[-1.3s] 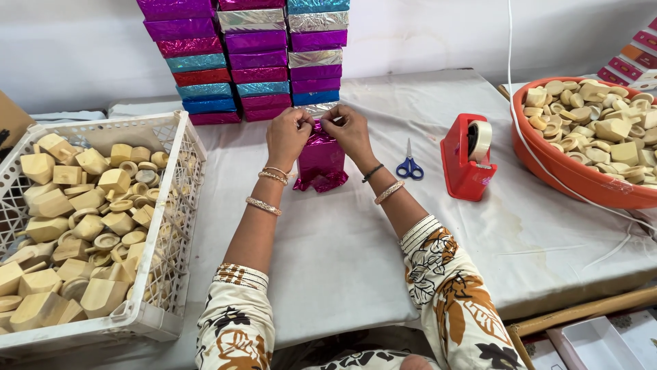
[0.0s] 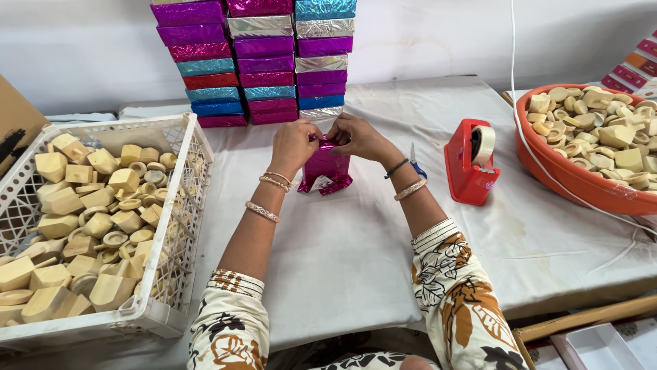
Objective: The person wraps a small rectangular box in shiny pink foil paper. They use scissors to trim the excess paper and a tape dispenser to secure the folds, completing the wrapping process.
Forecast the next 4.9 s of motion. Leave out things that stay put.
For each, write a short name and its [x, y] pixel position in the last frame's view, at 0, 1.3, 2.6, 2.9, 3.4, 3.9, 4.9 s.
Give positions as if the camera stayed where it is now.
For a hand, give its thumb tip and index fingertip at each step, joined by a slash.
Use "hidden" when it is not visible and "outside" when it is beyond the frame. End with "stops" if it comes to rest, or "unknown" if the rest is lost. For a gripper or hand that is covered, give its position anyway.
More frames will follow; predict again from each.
small box wrapped in pink foil: [325, 166] [324, 158] [317, 147] stops
piece of clear tape: hidden hidden hidden hidden [492, 156] [486, 170] [378, 137]
left hand: [316, 140]/[320, 137] [314, 146]/[326, 127] [306, 143]/[317, 123] stops
right hand: [332, 150]/[332, 139] [334, 137]/[335, 126] [491, 154]/[502, 163] [489, 157]/[493, 162] [501, 152]/[496, 157] [500, 168]/[499, 170] [379, 139]/[383, 137]

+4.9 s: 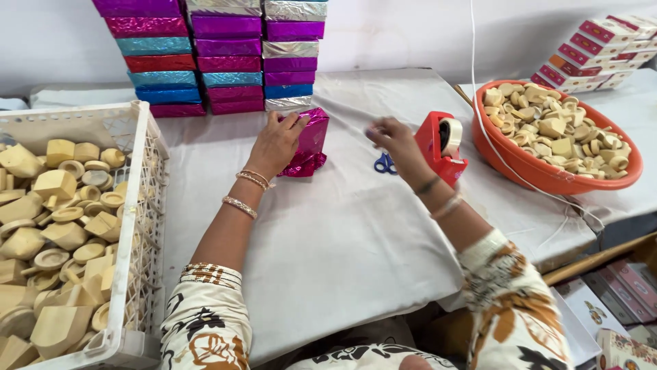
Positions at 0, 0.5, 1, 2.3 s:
piece of clear tape: [366, 131] [312, 111] [309, 111] hidden
right hand: [368, 132]/[370, 130] [317, 108]/[319, 110] [310, 112]/[324, 96] [466, 136]/[472, 140]

